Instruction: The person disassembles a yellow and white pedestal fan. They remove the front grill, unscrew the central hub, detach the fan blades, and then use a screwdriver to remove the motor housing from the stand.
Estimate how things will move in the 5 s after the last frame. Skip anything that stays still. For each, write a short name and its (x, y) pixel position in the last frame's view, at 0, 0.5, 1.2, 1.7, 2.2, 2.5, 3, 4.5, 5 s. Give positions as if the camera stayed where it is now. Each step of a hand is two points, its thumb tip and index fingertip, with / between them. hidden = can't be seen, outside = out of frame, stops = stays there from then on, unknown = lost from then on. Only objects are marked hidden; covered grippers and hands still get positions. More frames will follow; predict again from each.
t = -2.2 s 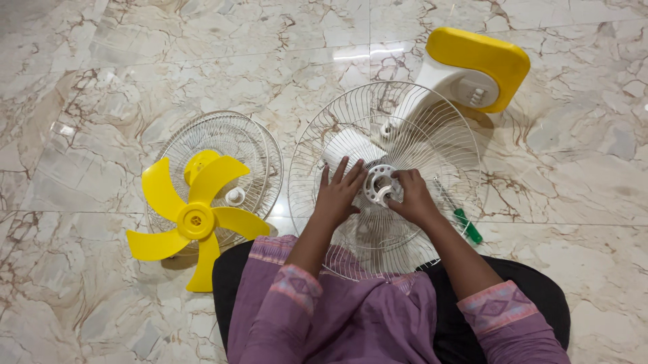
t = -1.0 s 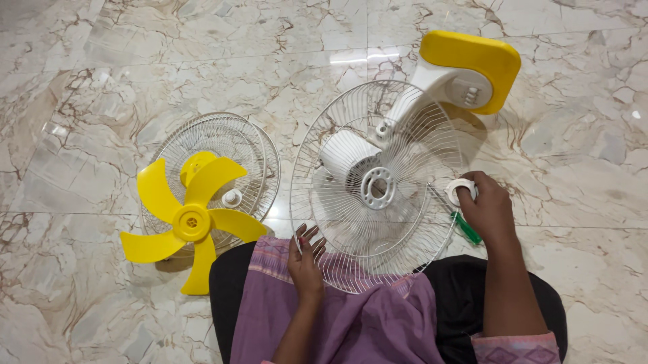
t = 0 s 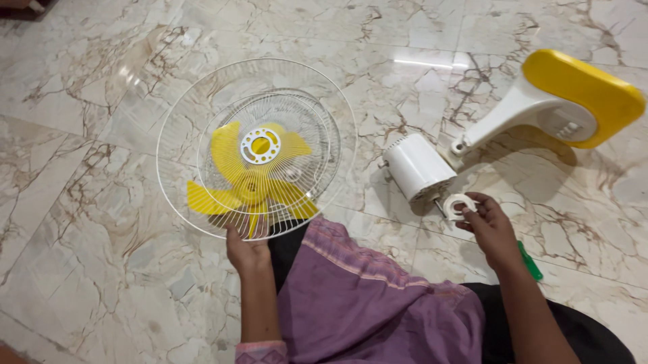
white wire rear fan grill: (259, 147) (261, 161) (258, 158) (270, 154) stops
white plastic locking ring: (459, 207) (397, 210) (312, 173) stops
yellow and white fan stand with motor: (535, 107) (535, 107) (535, 107) (535, 107) (535, 107) (524, 115) (498, 134) (563, 174) (576, 178)
white vented motor cover: (417, 166) (417, 166) (417, 166) (417, 166) (417, 166) (412, 170) (396, 200) (420, 204) (430, 203)
left hand: (226, 226)/(234, 215) (253, 219)/(253, 215) (266, 217)/(237, 230) (416, 214)/(415, 193) (441, 209)/(441, 205) (430, 209)/(436, 205) (393, 198)/(396, 199) (406, 231)/(390, 193) (423, 231)/(400, 188)
right hand: (466, 210)/(467, 196) (399, 214)/(400, 200) (355, 212)/(355, 194) (493, 223)/(503, 206) (493, 203)/(505, 185) (500, 199)/(513, 182) (520, 191)/(554, 170) (508, 265)/(540, 252) (518, 266)/(525, 264)

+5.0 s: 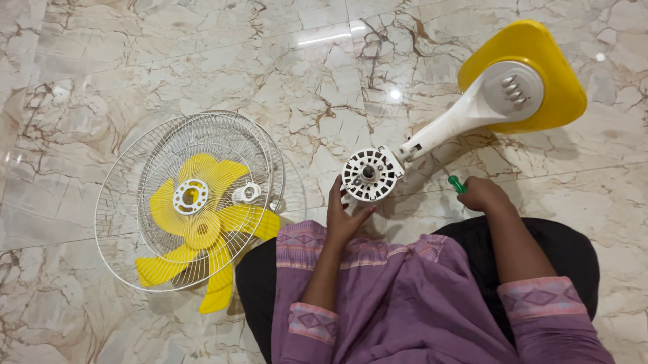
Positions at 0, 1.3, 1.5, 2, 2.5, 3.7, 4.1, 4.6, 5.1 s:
yellow and white fan stand with motor: (480, 108) (477, 110) (474, 110) (477, 113) (471, 109) (475, 112) (466, 98) (445, 98) (440, 97)
white vented motor cover: (370, 179) (369, 183) (368, 182) (376, 188) (375, 179) (375, 184) (382, 193) (381, 203) (384, 204)
green-handled screwdriver: (459, 186) (457, 169) stops
left hand: (373, 209)/(338, 176) (376, 207)/(341, 168) (377, 206)/(341, 169) (386, 216)/(350, 170) (383, 195)/(359, 150) (382, 192)/(347, 146) (380, 184)/(346, 160) (357, 181)/(340, 177) (368, 172)/(360, 174)
right hand: (461, 200)/(467, 194) (397, 181)/(395, 171) (401, 180)/(398, 175) (397, 192)/(400, 180) (397, 193)/(396, 173) (395, 177)/(399, 168) (386, 207)/(396, 177) (383, 208)/(387, 196) (382, 208)/(391, 195)

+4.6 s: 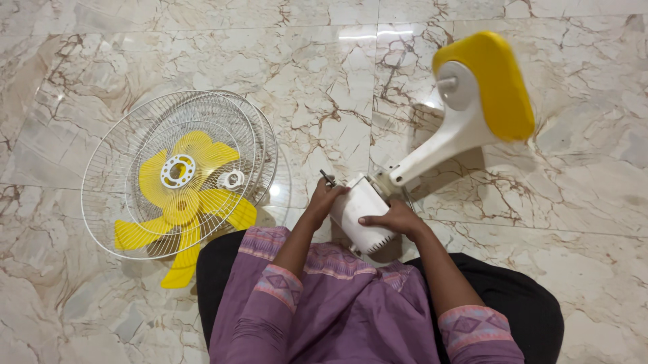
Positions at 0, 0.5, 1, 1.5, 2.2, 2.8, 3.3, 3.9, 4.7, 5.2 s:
yellow and white fan stand with motor: (461, 123) (455, 120) (455, 123) (462, 125) (460, 130) (464, 134) (462, 133) (465, 142) (495, 183) (496, 180)
white vented motor cover: (364, 216) (367, 218) (363, 218) (361, 217) (354, 218) (352, 211) (343, 201) (345, 201) (337, 183) (340, 164)
left hand: (346, 189)/(333, 180) (358, 182)/(351, 182) (340, 168)/(345, 176) (342, 184)/(342, 181) (336, 173)/(336, 173) (326, 174)/(322, 171) (362, 248)/(360, 202) (365, 246)/(363, 212) (334, 212)/(316, 153) (347, 181)/(314, 125)
right hand: (363, 223)/(375, 211) (363, 222)/(380, 211) (359, 226)/(379, 212) (355, 220)/(375, 212) (349, 224)/(377, 222) (363, 205)/(376, 215) (363, 199)/(367, 209) (410, 189)/(411, 158) (416, 204)/(431, 177) (410, 194)/(428, 171)

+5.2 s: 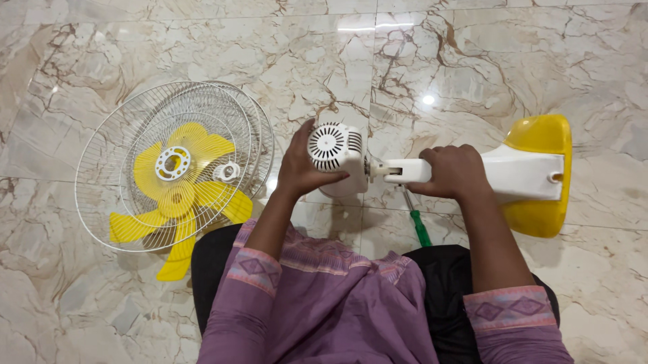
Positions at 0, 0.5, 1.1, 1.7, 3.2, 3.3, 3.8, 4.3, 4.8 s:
yellow and white fan stand with motor: (496, 174) (483, 176) (478, 178) (492, 202) (511, 236) stops
white vented motor cover: (337, 159) (328, 175) (338, 177) (353, 181) (395, 167) (398, 165) (400, 166) (404, 184) (374, 184)
left hand: (344, 176)/(310, 119) (331, 166)/(289, 145) (332, 185)/(300, 190) (349, 213)/(339, 201) (374, 225)/(356, 188) (372, 224)/(356, 189) (373, 221)/(356, 187) (372, 216)/(357, 185) (371, 213)/(360, 185)
right hand: (409, 189)/(427, 165) (401, 203)/(420, 180) (405, 206)/(423, 182) (378, 194)/(402, 145) (385, 196)/(427, 134) (390, 193)/(429, 134) (401, 179)/(437, 136) (422, 223)/(432, 158) (383, 226)/(402, 160)

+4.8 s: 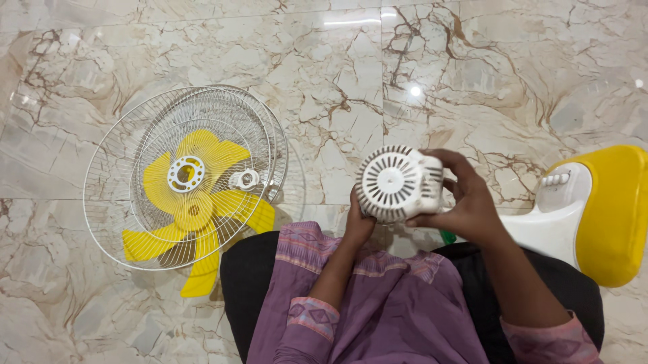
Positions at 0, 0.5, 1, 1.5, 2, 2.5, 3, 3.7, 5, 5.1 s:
yellow and white fan stand with motor: (539, 224) (540, 225) (538, 217) (543, 218) (534, 187) (530, 184) (525, 189) (520, 195) (529, 190) (533, 185)
white vented motor cover: (397, 184) (371, 215) (365, 222) (373, 228) (378, 218) (401, 220) (394, 224) (393, 230) (402, 220) (404, 215)
left hand: (379, 209)/(366, 182) (383, 188)/(406, 182) (313, 212)/(341, 215) (331, 231)/(356, 222) (355, 231)/(353, 201) (410, 247)/(375, 197) (396, 250)/(365, 205) (376, 235)/(352, 221) (368, 185)/(384, 194) (358, 186)/(376, 188)
right hand: (411, 227)/(425, 157) (366, 266)/(350, 240) (369, 268)/(346, 246) (434, 244)/(432, 188) (437, 191)/(434, 167) (433, 191)/(430, 165) (421, 191)/(430, 169) (408, 210)/(400, 205) (418, 180)/(409, 187) (423, 174)/(415, 180)

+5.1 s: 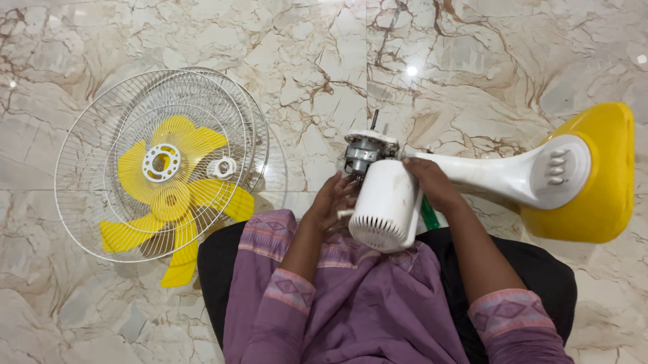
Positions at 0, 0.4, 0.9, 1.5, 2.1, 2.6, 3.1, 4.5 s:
yellow and white fan stand with motor: (516, 175) (519, 155) (509, 151) (514, 146) (516, 149) (507, 153) (506, 152) (515, 153)
white vented motor cover: (386, 205) (381, 187) (365, 156) (370, 142) (379, 130) (377, 133) (379, 130) (620, 129)
left hand: (338, 176)/(359, 177) (342, 175)/(360, 178) (324, 146)/(355, 133) (328, 152)/(354, 151) (341, 144)/(355, 150) (334, 138)/(354, 145) (337, 136)/(358, 142) (342, 184)/(353, 180)
right hand: (406, 162)/(398, 169) (417, 153)/(407, 151) (392, 205)/(398, 131) (386, 178)/(401, 117) (409, 135)/(396, 114) (403, 138)/(397, 109) (404, 143)/(397, 113) outside

